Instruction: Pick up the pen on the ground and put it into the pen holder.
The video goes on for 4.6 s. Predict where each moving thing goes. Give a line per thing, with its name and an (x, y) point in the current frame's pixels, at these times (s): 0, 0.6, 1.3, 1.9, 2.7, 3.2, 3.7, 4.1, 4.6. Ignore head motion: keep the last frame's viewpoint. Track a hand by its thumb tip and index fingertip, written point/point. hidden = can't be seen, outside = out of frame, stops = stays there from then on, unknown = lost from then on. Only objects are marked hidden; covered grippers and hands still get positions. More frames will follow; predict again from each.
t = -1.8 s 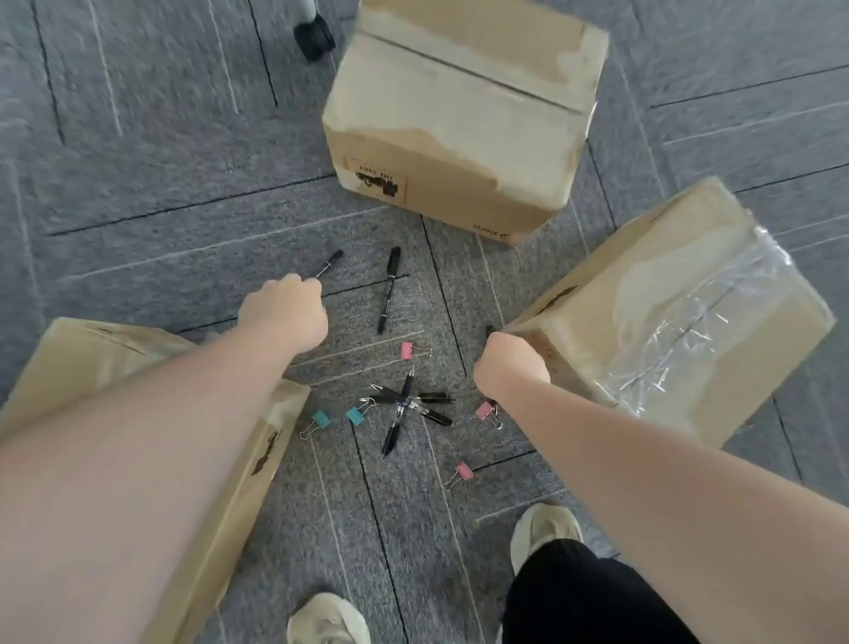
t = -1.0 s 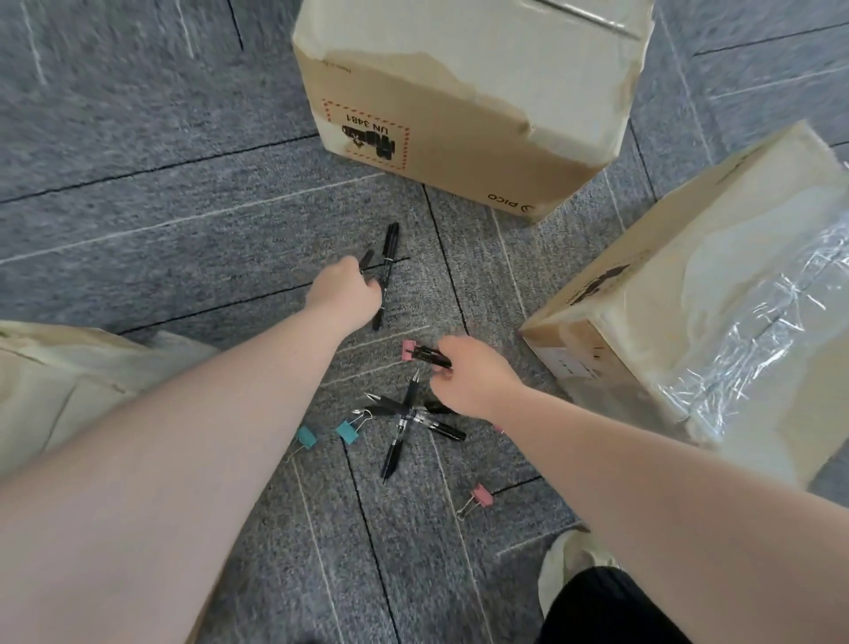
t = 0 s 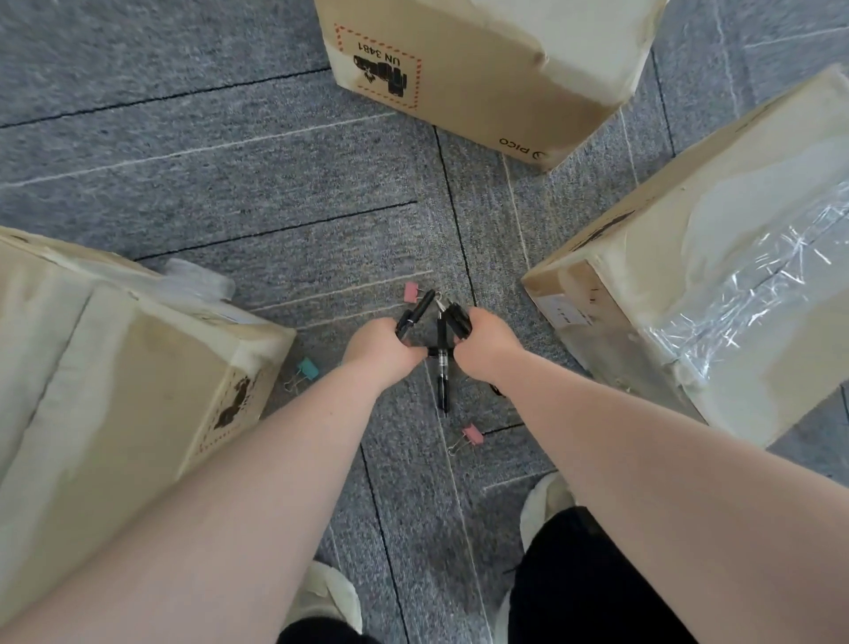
bunch of black pens: (413, 315) (400, 329) (344, 290) hidden hidden hidden hidden hidden hidden
bunch of black pens: (458, 321) (456, 315) (431, 303) hidden hidden hidden hidden hidden hidden
left hand: (425, 346)/(407, 352) (418, 348)/(402, 355) (358, 304)/(339, 325) unknown
right hand: (463, 344)/(458, 325) (467, 339)/(460, 332) (451, 330)/(448, 318) unknown

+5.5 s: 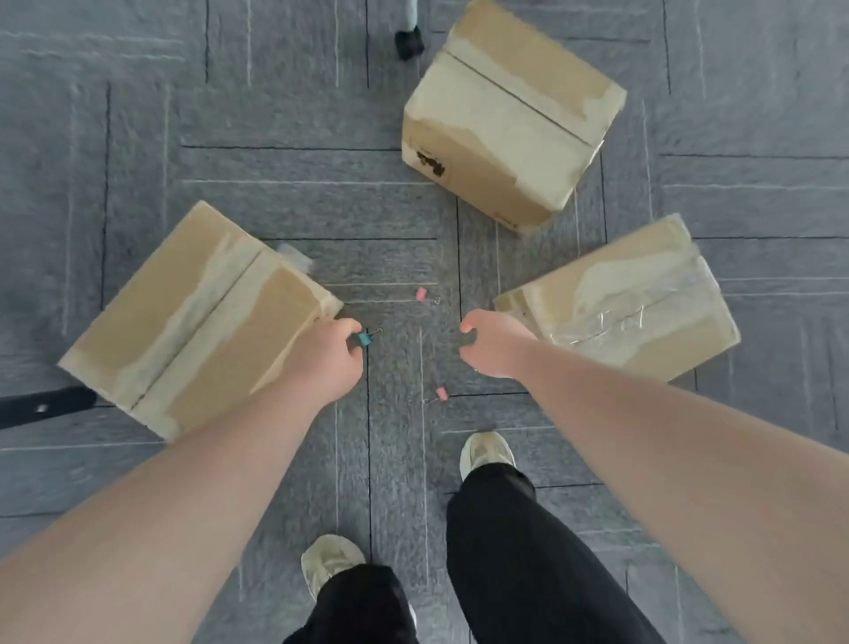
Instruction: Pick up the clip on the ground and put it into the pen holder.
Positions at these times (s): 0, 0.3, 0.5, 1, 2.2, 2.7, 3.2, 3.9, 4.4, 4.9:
teal binder clips: (363, 339) (363, 339) (363, 339) (363, 331) hidden hidden (376, 294) hidden hidden hidden
pink binder clips: (442, 394) (442, 394) (442, 394) (442, 394) (420, 299) (414, 299) (423, 280) hidden hidden hidden
left hand: (353, 341)/(357, 323) (368, 352)/(363, 331) (367, 348)/(357, 319) (385, 353)/(371, 330) (373, 333)/(374, 332) (372, 326)/(374, 320) (361, 309)/(372, 299) unknown
right hand: (468, 343)/(463, 325) (464, 368)/(456, 346) (464, 376)/(457, 355) (457, 385)/(451, 373) (429, 306)/(423, 303) (418, 303)/(418, 297) (429, 280)/(427, 276) unknown

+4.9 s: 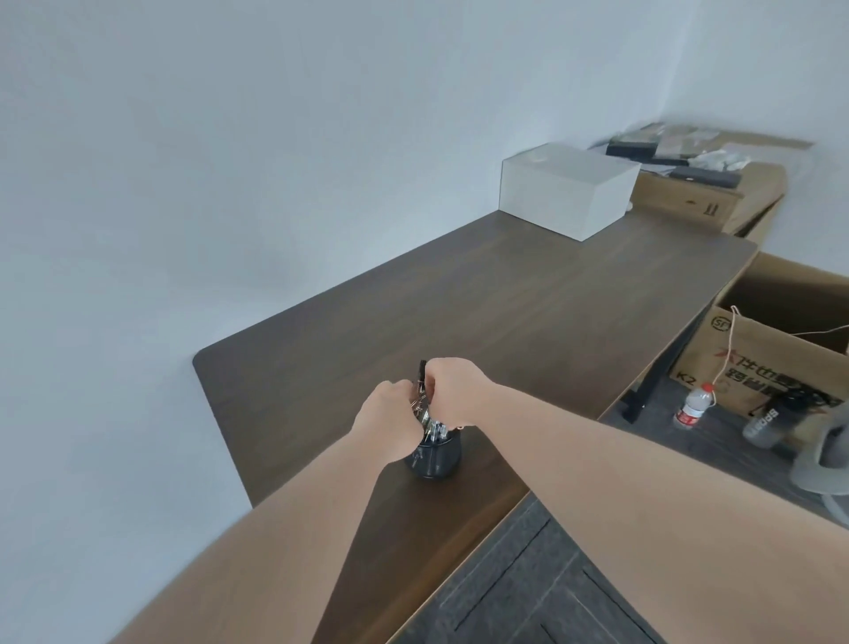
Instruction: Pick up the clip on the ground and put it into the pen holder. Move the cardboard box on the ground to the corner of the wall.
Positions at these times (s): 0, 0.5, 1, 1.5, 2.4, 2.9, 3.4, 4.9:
teal binder clips: (415, 405) (419, 407) (423, 430) (423, 430) hidden hidden hidden hidden
pink binder clips: (428, 394) (429, 413) (433, 450) (433, 450) hidden hidden hidden hidden
left hand: (399, 414)/(412, 399) (422, 427)/(416, 403) (400, 425)/(408, 400) (486, 555)/(486, 521) outside outside outside outside
right hand: (445, 400)/(433, 394) (434, 409)/(430, 388) (457, 420)/(450, 398) (570, 570)/(562, 533) outside outside outside outside

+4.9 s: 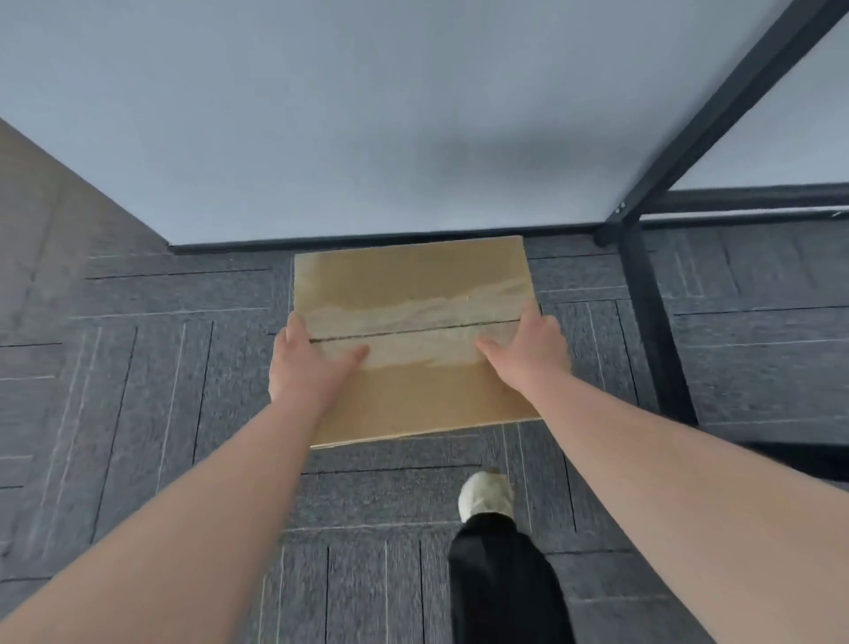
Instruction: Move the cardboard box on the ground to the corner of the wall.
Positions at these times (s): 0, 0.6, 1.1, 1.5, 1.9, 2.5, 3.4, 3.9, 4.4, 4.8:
cardboard box with pale seam: (417, 337) (404, 269) (408, 269) (400, 266) (402, 254) stops
left hand: (364, 341)/(297, 310) (367, 264)/(328, 251) (373, 265)/(336, 248) (366, 261)/(330, 241) (370, 261)/(337, 238) (471, 274)/(451, 242) outside outside outside outside
right hand: (474, 332)/(530, 304) (445, 259)/(485, 240) (442, 263)/(476, 252) (436, 259)/(470, 246) (441, 253)/(469, 243) (542, 303)/(571, 304) outside outside outside outside

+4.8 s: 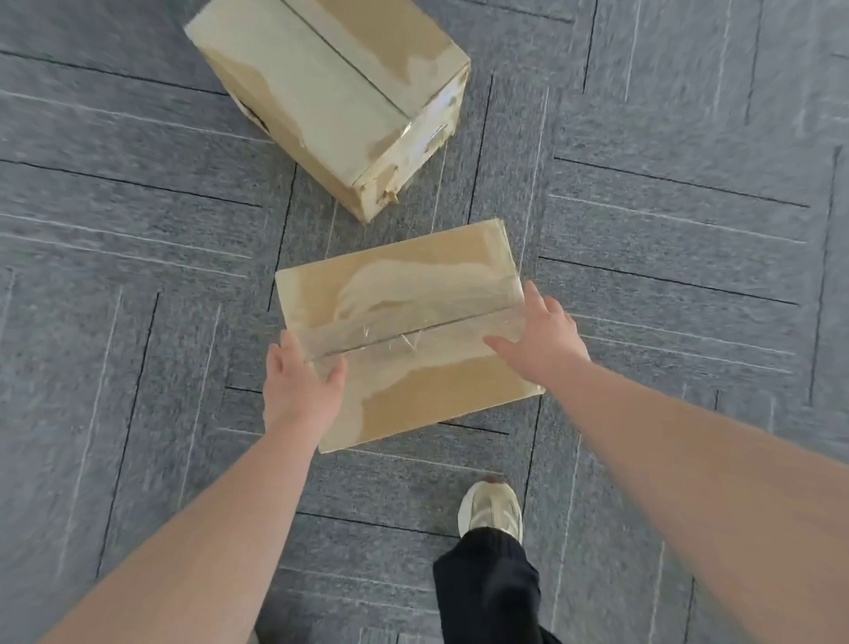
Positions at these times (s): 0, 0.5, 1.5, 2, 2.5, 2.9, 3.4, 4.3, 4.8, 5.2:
cardboard box with clear tape: (405, 335) (406, 334) outside outside outside outside outside outside outside outside
left hand: (339, 355)/(278, 325) (354, 353)/(278, 327) outside outside unknown
right hand: (488, 335)/(532, 276) (480, 329)/(519, 269) outside outside outside outside outside outside outside outside

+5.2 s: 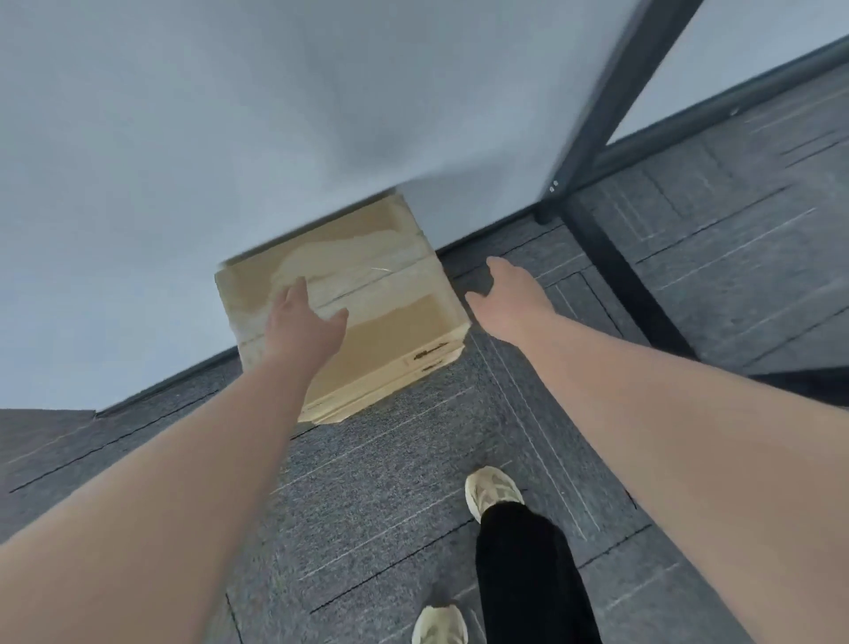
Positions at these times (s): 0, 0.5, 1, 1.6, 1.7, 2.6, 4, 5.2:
left hand: (342, 305)/(297, 273) (734, 448)/(684, 390) outside outside outside outside outside outside
right hand: (474, 290)/(491, 259) (828, 519)/(842, 489) outside outside outside outside outside outside

